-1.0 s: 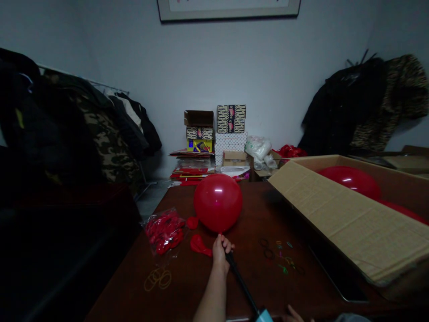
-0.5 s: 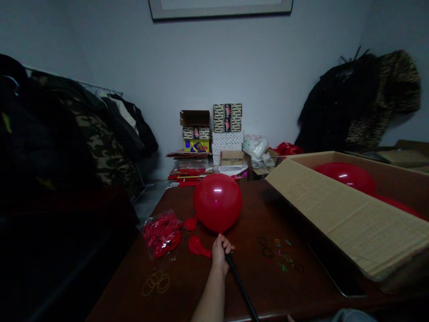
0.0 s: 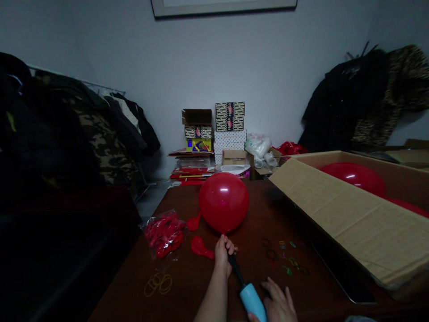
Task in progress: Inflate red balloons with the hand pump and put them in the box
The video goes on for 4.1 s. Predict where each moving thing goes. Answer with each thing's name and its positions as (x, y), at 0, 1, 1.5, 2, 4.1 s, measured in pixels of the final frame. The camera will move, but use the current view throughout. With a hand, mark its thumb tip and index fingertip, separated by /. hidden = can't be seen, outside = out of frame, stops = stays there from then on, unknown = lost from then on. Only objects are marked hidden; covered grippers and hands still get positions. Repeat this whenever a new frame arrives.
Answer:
blue and black hand pump: (249, 294) outside (260, 320) (248, 292) (244, 285)

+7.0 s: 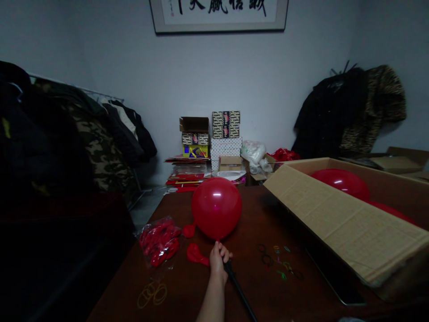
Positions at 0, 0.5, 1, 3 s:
blue and black hand pump: (252, 316) (250, 314) (240, 290) (241, 290)

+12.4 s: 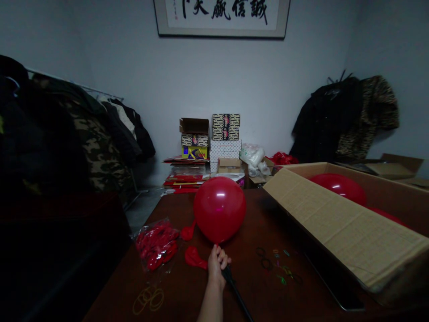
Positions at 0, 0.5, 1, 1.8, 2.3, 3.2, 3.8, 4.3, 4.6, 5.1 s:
inflated red balloon: (219, 209) (222, 209) (222, 208) (223, 206) (231, 206) (205, 186) (247, 195) (253, 206) (256, 202) (252, 201)
blue and black hand pump: (248, 316) (243, 308) (237, 290) (277, 296) outside hidden hidden hidden hidden hidden
left hand: (216, 241)/(218, 254) (216, 241)/(219, 253) (216, 241)/(218, 253) (219, 235)/(219, 248) (213, 224)/(212, 235) (212, 219)/(218, 231) (223, 217)/(225, 221) (230, 215)/(228, 217) (224, 210)/(223, 215) (233, 219)/(234, 217)

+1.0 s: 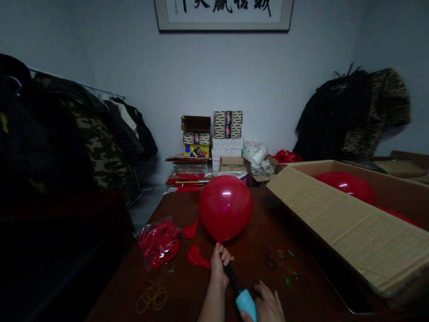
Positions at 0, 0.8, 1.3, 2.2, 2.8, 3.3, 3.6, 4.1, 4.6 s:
inflated red balloon: (225, 207) (226, 205) (235, 206) (208, 185) (251, 194) (257, 207) (261, 202) (257, 201) (230, 202)
blue and black hand pump: (244, 301) (290, 310) outside hidden hidden hidden hidden hidden hidden
left hand: (219, 241)/(221, 253) (222, 235)/(223, 248) (216, 224)/(215, 235) (216, 219)/(222, 232) (227, 218)/(229, 221) (234, 215)/(232, 218) (228, 211)/(227, 216) (237, 220)/(238, 217) (240, 222)/(242, 223)

